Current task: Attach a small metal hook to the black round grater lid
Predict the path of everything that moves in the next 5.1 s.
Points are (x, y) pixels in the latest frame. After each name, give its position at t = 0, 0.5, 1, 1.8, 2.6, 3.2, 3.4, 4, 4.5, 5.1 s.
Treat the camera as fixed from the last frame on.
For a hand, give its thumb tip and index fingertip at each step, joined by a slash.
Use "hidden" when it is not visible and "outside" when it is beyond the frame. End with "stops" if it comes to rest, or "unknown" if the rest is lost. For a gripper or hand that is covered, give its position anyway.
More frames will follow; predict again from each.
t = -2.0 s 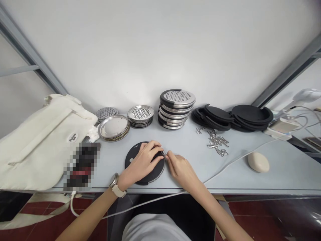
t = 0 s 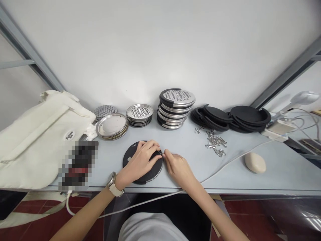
black round grater lid: (143, 163) (143, 162) (143, 162) (143, 162) (143, 162) (143, 163) (142, 162) (141, 163) (138, 169) (134, 172)
small metal hook: (162, 153) (163, 153) (164, 152) (164, 152) (162, 153) (163, 153) (162, 153) (162, 154) (160, 159) (156, 161)
left hand: (161, 156)/(163, 152) (161, 155)/(163, 154) (161, 156)/(163, 153) (160, 156)/(163, 153) (160, 155)/(164, 152) (160, 155)/(163, 152) (160, 156)/(162, 153) (160, 157)/(162, 154) (157, 163)/(160, 159) (153, 168)/(158, 162)
right hand: (166, 156)/(165, 159) (165, 156)/(165, 159) (166, 155)/(166, 159) (166, 156)/(166, 159) (165, 156)/(165, 159) (165, 158)/(165, 161) (164, 158)/(165, 160) (165, 157)/(164, 159) (163, 162)/(163, 167) (158, 164)/(159, 171)

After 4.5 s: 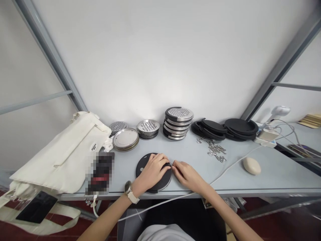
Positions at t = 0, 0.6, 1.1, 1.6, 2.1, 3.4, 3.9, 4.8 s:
right hand: (174, 167)/(175, 172) (171, 169)/(172, 175) (171, 170)/(172, 176) (170, 171)/(175, 178) (170, 171)/(175, 179) (170, 170)/(171, 175) stops

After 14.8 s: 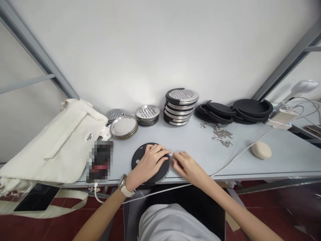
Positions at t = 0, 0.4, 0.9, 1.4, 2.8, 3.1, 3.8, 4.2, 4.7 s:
small metal hook: (171, 155) (170, 154) (170, 154) (171, 155) (171, 155) (171, 155) (168, 148) (168, 150) (168, 151)
left hand: (167, 157)/(174, 151) (166, 157)/(171, 153) (166, 157)/(171, 154) (168, 157)/(172, 154) (168, 157)/(173, 152) (166, 154)/(171, 153) (166, 154)/(170, 147) (166, 155)/(173, 147) (166, 154)/(171, 149)
right hand: (174, 161)/(176, 165) (173, 159)/(173, 163) (173, 160)/(175, 164) (173, 160)/(175, 165) (174, 160)/(176, 165) (176, 161)/(178, 166) (171, 151)/(169, 155) (171, 155)/(170, 156) (171, 156)/(171, 159)

